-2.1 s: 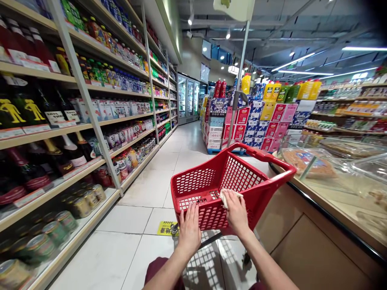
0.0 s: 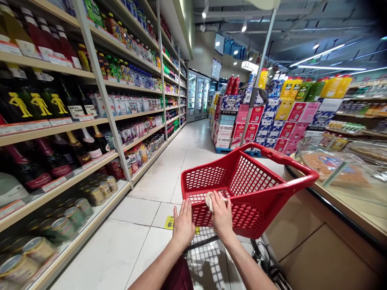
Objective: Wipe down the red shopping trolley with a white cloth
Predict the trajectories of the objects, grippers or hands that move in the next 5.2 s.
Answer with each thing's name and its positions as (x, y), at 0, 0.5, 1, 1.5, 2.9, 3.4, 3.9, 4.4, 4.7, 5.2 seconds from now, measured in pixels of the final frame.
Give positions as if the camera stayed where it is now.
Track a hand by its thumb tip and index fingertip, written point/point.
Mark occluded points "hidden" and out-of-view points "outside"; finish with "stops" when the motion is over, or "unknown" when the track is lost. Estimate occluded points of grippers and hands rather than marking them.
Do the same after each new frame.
red shopping trolley: (241, 193) (239, 191) (236, 189) (237, 188) (226, 183) (228, 181) (230, 182) (230, 182) (229, 181) (230, 185)
white cloth: (212, 201) (211, 201) (215, 198) (248, 190) (239, 187) (224, 201) (227, 215) (228, 236) (232, 224) (221, 228)
left hand: (188, 224)/(190, 202) (193, 220)/(195, 199) (195, 219)/(197, 198) (194, 218)/(197, 199) (193, 216)/(192, 199) (199, 220)/(202, 204) (211, 222)/(214, 205) (222, 229)/(225, 210) (214, 223)/(217, 204) (200, 217)/(209, 202)
right hand: (211, 212)/(204, 197) (219, 208)/(213, 194) (227, 206)/(218, 192) (251, 200)/(245, 187) (245, 191)/(237, 181) (231, 211)/(222, 197) (240, 225)/(230, 209) (242, 254)/(233, 236) (239, 240)/(231, 226) (227, 239)/(218, 227)

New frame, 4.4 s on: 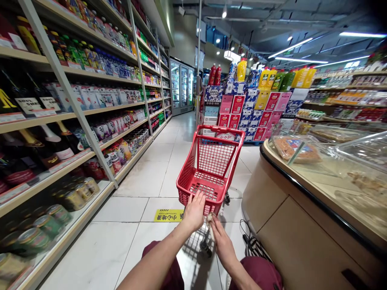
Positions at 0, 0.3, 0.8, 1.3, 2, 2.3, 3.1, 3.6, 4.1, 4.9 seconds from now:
white cloth: (209, 220) (213, 208) (202, 214) (195, 201) (223, 208) (223, 209) (206, 200) (193, 208) (221, 195) (225, 195)
left hand: (203, 215)/(206, 196) (196, 210)/(199, 192) (183, 206)/(191, 191) (182, 205)/(191, 192) (196, 209)/(202, 195) (194, 211)/(200, 194) unknown
right hand: (222, 234)/(213, 218) (219, 221)/(211, 210) (208, 222)/(200, 213) (202, 217)/(194, 207) (226, 222)/(222, 210) (228, 221)/(223, 208) (211, 218)/(206, 207) (201, 213)/(194, 201) (225, 204)/(219, 191) (228, 205)/(224, 191)

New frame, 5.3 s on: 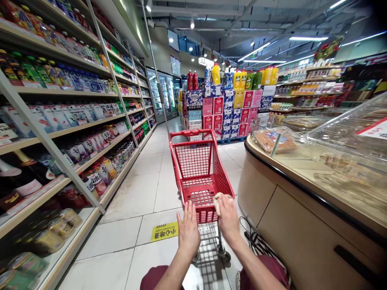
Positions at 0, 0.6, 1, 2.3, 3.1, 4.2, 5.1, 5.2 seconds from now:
white cloth: (218, 201) (216, 202) (215, 201) (212, 204) (206, 205) (213, 204) (196, 204) (211, 201)
left hand: (189, 229)/(194, 206) (190, 232)/(194, 206) (189, 231)/(195, 207) (189, 230)/(195, 205) (190, 230)/(194, 205) (189, 231)/(195, 206) (185, 229)/(191, 205) (181, 227)/(187, 204)
right hand: (223, 212)/(216, 198) (221, 212)/(213, 198) (222, 212)/(214, 198) (220, 213)/(211, 199) (216, 214)/(207, 201) (222, 213)/(213, 199) (208, 214)/(197, 201) (216, 213)/(206, 198)

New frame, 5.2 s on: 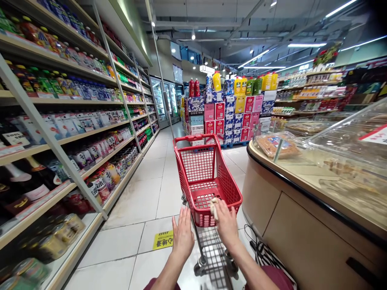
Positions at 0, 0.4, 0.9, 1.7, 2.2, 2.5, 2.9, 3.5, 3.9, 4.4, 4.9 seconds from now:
red shopping trolley: (205, 180) (205, 178) (204, 180) (202, 180) (200, 182) stops
white cloth: (214, 207) (224, 201) (214, 208) (220, 207) (228, 206) (230, 207) (230, 208) (221, 216) (225, 208) (221, 211) (226, 205)
left hand: (184, 233)/(189, 209) (196, 225)/(202, 205) (192, 231)/(200, 209) (191, 234)/(198, 211) (198, 232)/(200, 212) (198, 235)/(200, 213) (196, 239)/(199, 215) (197, 243)/(199, 216) (199, 240)/(199, 216) (195, 241)/(199, 215) (195, 242)/(200, 216)
right hand: (219, 219)/(209, 203) (228, 213)/(220, 200) (229, 218)/(216, 203) (233, 220)/(221, 205) (233, 218)/(225, 204) (233, 220)/(224, 204) (233, 220)/(225, 204) (226, 220)/(221, 207) (232, 217)/(226, 202) (225, 218)/(216, 206) (228, 206)/(226, 201)

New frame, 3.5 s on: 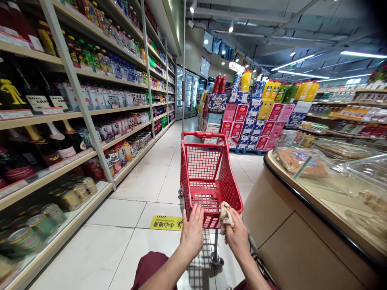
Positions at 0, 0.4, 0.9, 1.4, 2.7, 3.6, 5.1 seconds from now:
white cloth: (226, 215) (230, 209) (226, 211) (232, 207) (216, 209) (240, 207) (234, 208)
left hand: (196, 233)/(203, 208) (199, 231)/(203, 209) (195, 230)/(203, 208) (195, 231)/(204, 209) (197, 232)/(206, 209) (198, 232)/(206, 209) (207, 222)/(208, 208)
right hand: (230, 220)/(227, 207) (236, 219)/(232, 203) (229, 218)/(222, 204) (234, 208)/(233, 202) (227, 220)/(216, 207) (240, 219)/(234, 205) (238, 215)/(230, 201)

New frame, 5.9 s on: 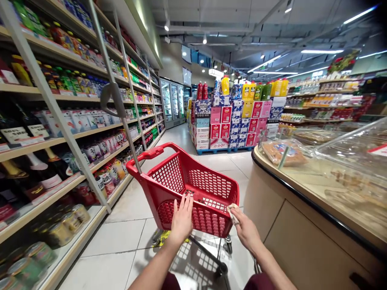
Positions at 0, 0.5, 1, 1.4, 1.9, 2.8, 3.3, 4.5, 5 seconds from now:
red shopping trolley: (186, 193) (184, 195) (182, 199) (183, 198) (180, 200) (185, 199) (185, 199) (186, 203) (183, 207)
white cloth: (233, 213) (230, 207) (222, 202) (225, 198) (233, 200) (229, 202) (224, 201) (227, 204) (193, 208)
left hand: (188, 218)/(192, 197) (195, 222)/(197, 201) (194, 224)/(198, 203) (192, 225)/(194, 201) (189, 225)/(193, 202) (185, 221)/(187, 200) (184, 220)/(187, 199) (171, 226)/(174, 202) (149, 227)/(153, 202)
right hand: (235, 222)/(225, 210) (233, 217)/(226, 201) (228, 216)/(218, 201) (224, 208)/(218, 196) (239, 203)/(233, 195) (231, 209)/(224, 197) (230, 209)/(222, 196) (222, 209)/(216, 199) (196, 215)/(188, 203)

